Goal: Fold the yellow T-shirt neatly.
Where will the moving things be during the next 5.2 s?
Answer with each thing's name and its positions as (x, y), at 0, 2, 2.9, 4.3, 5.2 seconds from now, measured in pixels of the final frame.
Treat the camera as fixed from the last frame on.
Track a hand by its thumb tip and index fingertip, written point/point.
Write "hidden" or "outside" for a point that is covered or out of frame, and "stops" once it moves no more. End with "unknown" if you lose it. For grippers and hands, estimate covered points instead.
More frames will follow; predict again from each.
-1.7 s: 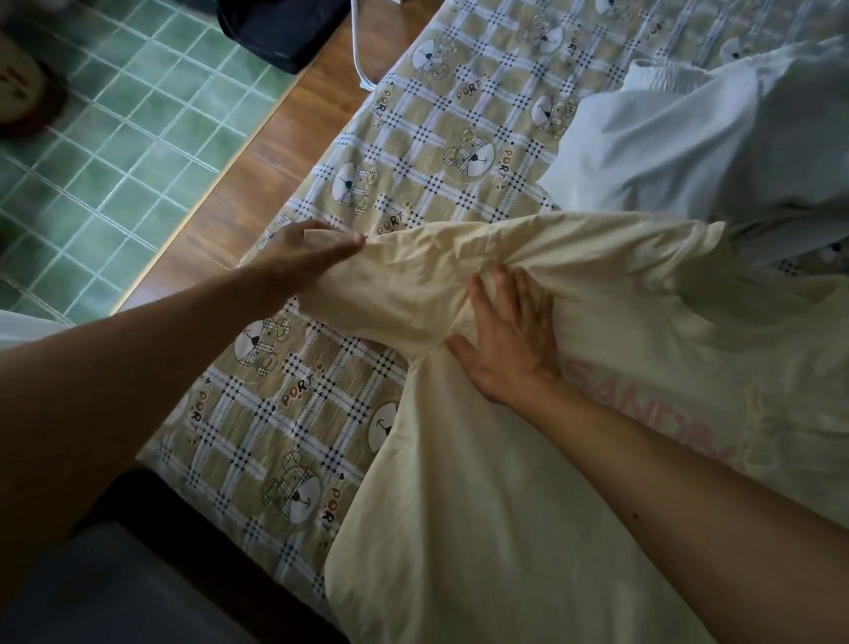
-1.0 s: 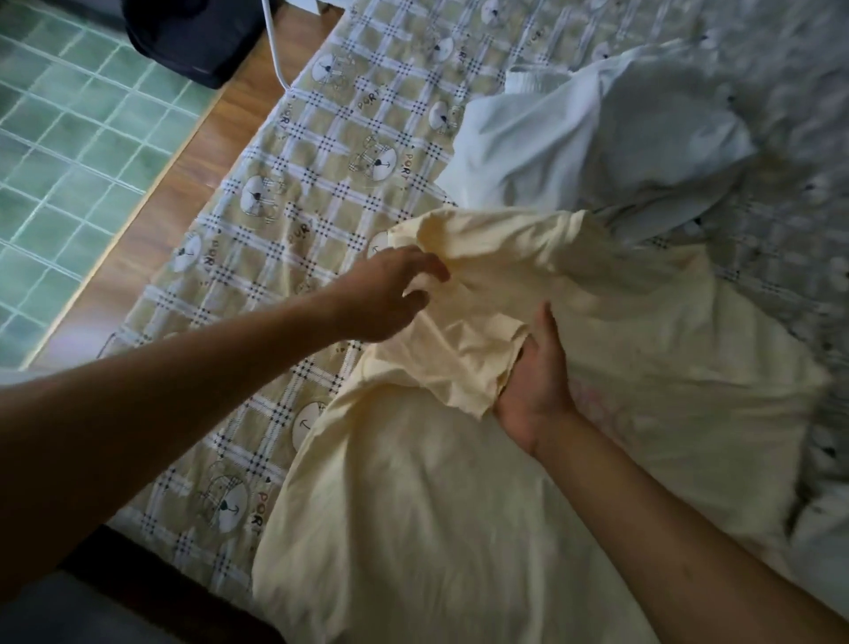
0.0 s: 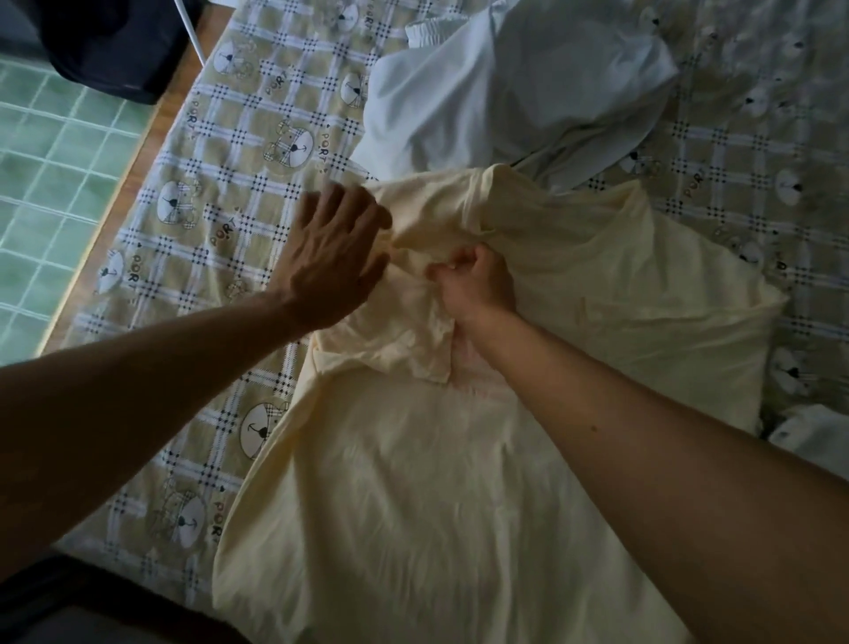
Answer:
yellow T-shirt: (484, 425) (515, 443) (501, 463) (454, 410) (425, 391)
left hand: (385, 259)/(379, 227) (289, 528)/(336, 461) (360, 306)/(335, 286) (378, 272)/(340, 204) (626, 591)/(627, 497)
right hand: (424, 261)/(447, 256) (701, 587)/(679, 515) (716, 378)/(731, 338) (674, 324)/(716, 292) (686, 356)/(724, 338)

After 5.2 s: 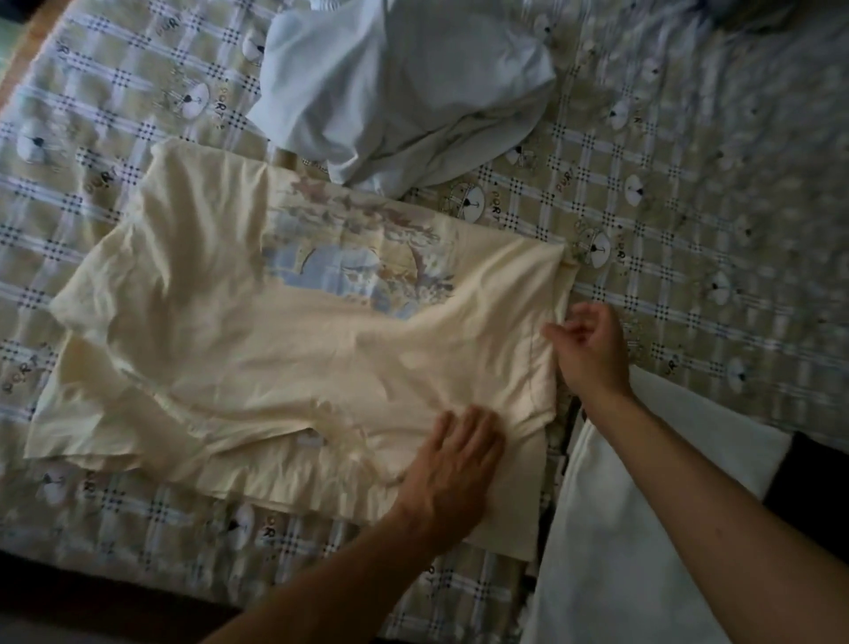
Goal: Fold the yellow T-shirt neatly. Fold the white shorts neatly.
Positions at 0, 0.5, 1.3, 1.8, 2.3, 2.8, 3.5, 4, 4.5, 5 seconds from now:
yellow T-shirt: (318, 352) (317, 347) (320, 350) (206, 338) (210, 328) (209, 324) (602, 447) (658, 533) (685, 523) (656, 500)
left hand: (481, 516)/(491, 442) (495, 494)/(500, 481) (527, 487)/(539, 437) (115, 401)/(115, 333) (123, 377)/(58, 325) (113, 298)/(77, 270) (554, 488)/(579, 378) (602, 560)/(605, 476) (721, 546)/(724, 447) (536, 255)/(544, 193)
right hand: (540, 324)/(569, 310) (537, 294)/(542, 288) (524, 304)/(534, 292) (189, 139)/(208, 129) (215, 324)/(225, 261) (270, 350)/(305, 295) (687, 516)/(746, 401) (726, 598)/(782, 557) (711, 511)/(782, 471) (677, 413)/(733, 375)

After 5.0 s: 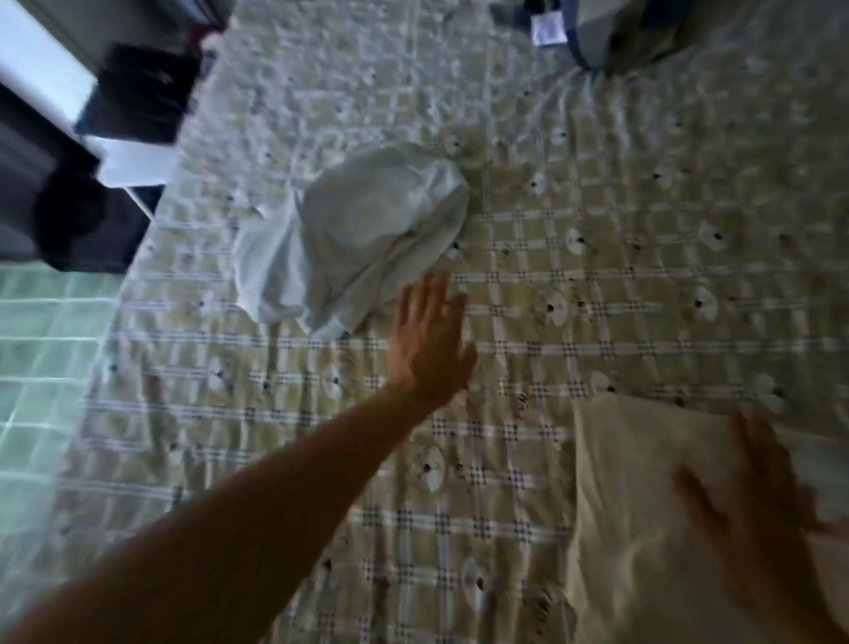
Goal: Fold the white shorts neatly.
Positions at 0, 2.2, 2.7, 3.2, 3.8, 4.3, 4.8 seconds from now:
white shorts: (352, 236) (91, 300) hidden hidden hidden hidden (33, 338)

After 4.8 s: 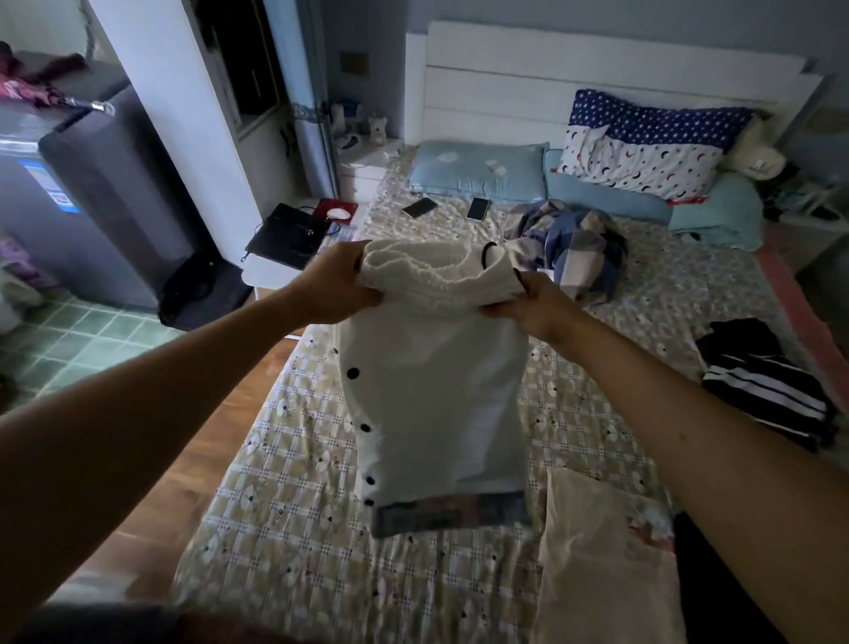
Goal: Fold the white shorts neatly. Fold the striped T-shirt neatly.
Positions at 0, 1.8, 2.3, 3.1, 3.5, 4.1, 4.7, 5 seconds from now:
white shorts: (435, 392) (447, 446) (532, 469) outside outside (834, 576) outside outside
left hand: (387, 301)/(392, 274) (426, 480)/(410, 445) (489, 487)/(478, 482) (769, 552)/(785, 523) (767, 605)/(787, 571) outside/(718, 599) (781, 620)/(752, 553) (816, 538)/(795, 538)
right hand: (480, 310)/(479, 286) (453, 487)/(467, 455) (492, 479)/(503, 440) outside outside (750, 620)/(777, 611) (781, 578)/(787, 589) (776, 507)/(773, 497)

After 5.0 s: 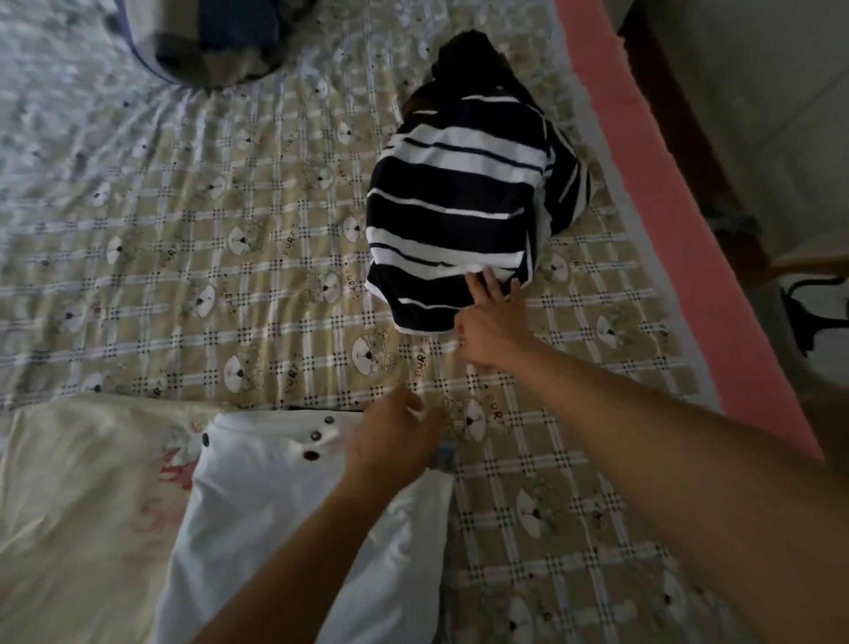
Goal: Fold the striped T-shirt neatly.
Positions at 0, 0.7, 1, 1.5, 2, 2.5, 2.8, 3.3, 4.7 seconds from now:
black and white striped T-shirt: (464, 212) (504, 219) (557, 123) (755, 7) hidden hidden hidden hidden hidden
left hand: (444, 402)/(426, 407) outside unknown

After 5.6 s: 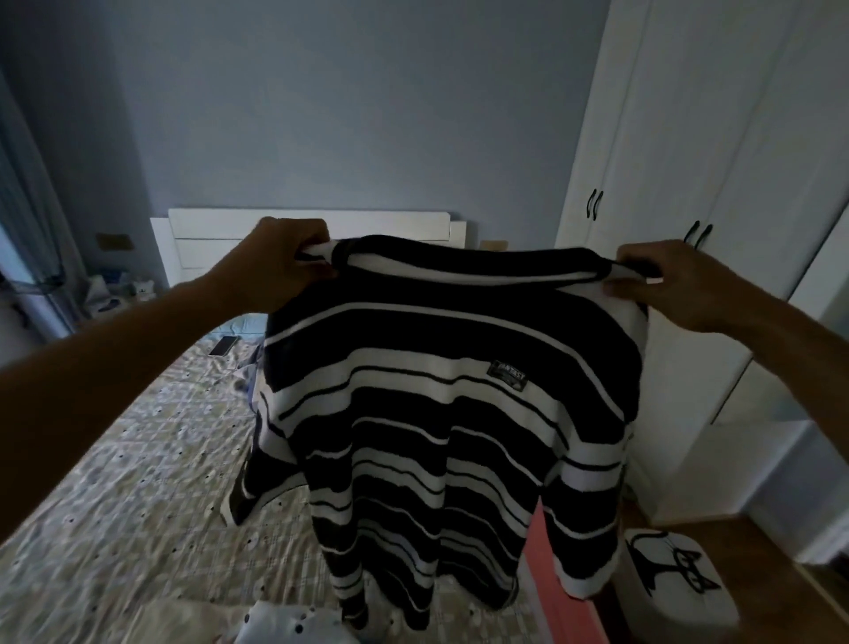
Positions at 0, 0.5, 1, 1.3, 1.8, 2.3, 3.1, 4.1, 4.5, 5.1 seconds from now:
black and white striped T-shirt: (438, 425) (460, 434) (452, 477) (431, 551) (421, 626) (431, 619) (430, 622) (409, 630) (414, 641) (393, 604)
left hand: (332, 267)/(314, 264) (308, 291)/(291, 310) (330, 326)/(328, 337) (362, 464)/(357, 475) (372, 492)/(363, 482) (480, 555)/(475, 535) (516, 576)/(508, 547) outside/(488, 630) (328, 566)/(301, 570) (340, 540)/(340, 555)
right hand: (598, 280)/(621, 296) (652, 316)/(625, 328) (572, 330)/(568, 353) (499, 470)/(522, 482) (471, 489)/(480, 494) (528, 604)/(520, 603) (568, 559)/(574, 558) (447, 558)/(449, 530) (404, 574)/(412, 545) (327, 587)/(334, 553)

